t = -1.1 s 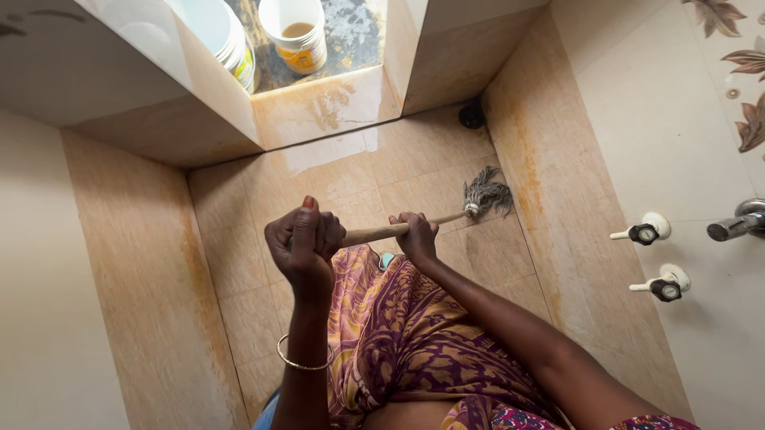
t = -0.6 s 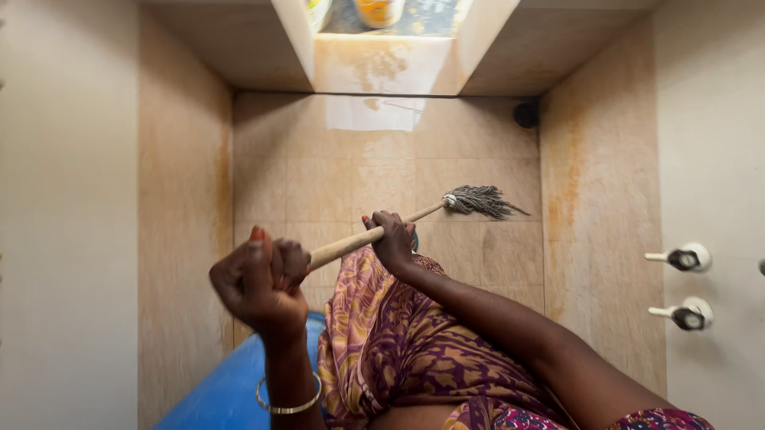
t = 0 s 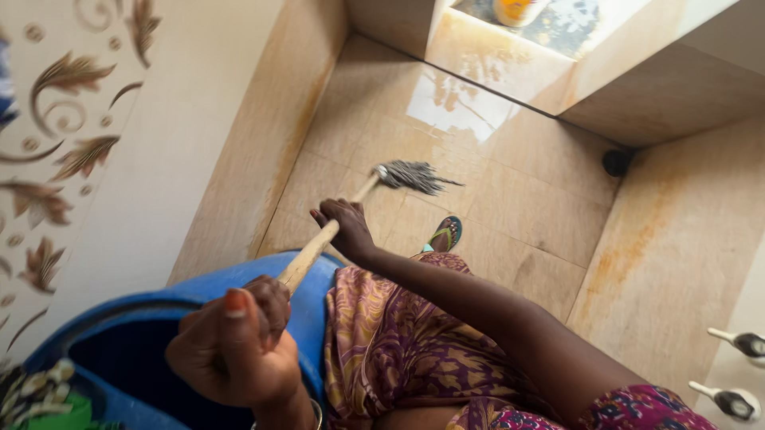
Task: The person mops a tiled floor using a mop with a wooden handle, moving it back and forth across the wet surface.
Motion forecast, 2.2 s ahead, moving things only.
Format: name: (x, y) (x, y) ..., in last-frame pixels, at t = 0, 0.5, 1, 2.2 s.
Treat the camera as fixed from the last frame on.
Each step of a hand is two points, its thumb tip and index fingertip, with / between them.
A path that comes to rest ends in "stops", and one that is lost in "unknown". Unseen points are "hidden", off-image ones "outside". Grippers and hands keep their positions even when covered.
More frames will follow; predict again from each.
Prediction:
string mop with wooden handle: (329, 231) (320, 231) (339, 241) (446, 212)
left hand: (233, 296)/(251, 355) (260, 329)/(295, 355) (191, 331)/(236, 358) (374, 222)/(385, 264)
right hand: (313, 214)/(326, 223) (304, 235)/(320, 227) (326, 249)/(329, 238) (422, 200)/(434, 208)

